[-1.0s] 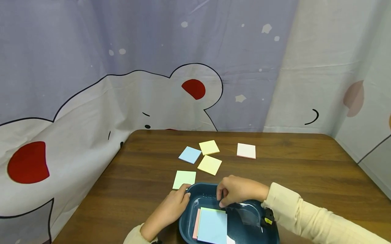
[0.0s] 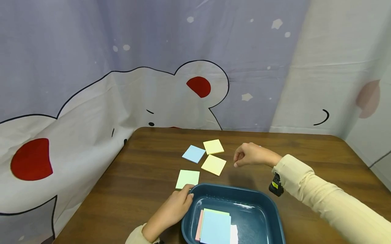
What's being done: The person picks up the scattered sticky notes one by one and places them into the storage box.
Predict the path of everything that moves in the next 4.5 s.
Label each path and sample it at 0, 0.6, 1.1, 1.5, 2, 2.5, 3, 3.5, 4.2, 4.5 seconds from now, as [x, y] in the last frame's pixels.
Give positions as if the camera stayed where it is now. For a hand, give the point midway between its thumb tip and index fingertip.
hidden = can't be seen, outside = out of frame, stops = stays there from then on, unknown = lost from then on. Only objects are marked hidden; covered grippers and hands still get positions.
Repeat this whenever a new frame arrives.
pink sticky note pad: [252, 152] [252, 152] [252, 150] [252, 151] [252, 151] [253, 151] [250, 151] [243, 150] [231, 166] [227, 182]
right hand: [235, 164] [247, 150] [252, 149] [253, 150] [253, 150] [255, 156] [252, 156] [245, 154] [234, 168] [228, 182]

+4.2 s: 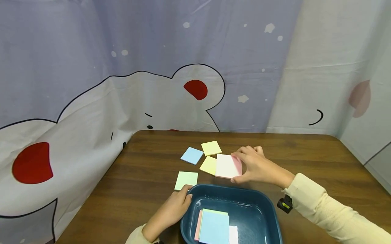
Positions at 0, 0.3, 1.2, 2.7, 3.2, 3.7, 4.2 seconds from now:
pink sticky note pad: [229, 166] [224, 181] [220, 227] stops
right hand: [231, 168] [226, 181] [222, 225] [222, 215] [217, 179] [221, 162] [221, 162]

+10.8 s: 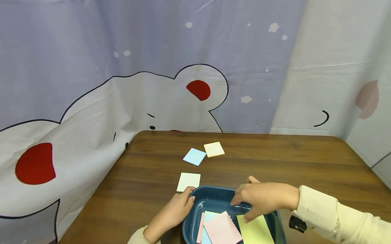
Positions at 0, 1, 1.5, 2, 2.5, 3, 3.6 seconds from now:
right hand: [236, 212] [202, 173] [193, 179] [190, 183] [190, 183] [191, 185] [194, 177]

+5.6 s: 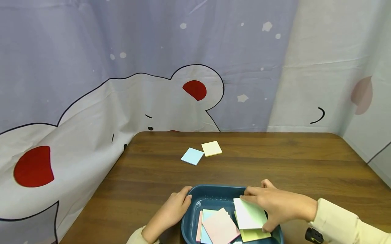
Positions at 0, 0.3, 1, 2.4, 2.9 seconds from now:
green sticky note pad: [250, 213] [252, 218] stops
right hand: [250, 210] [250, 217] [251, 220] [230, 169] [221, 153]

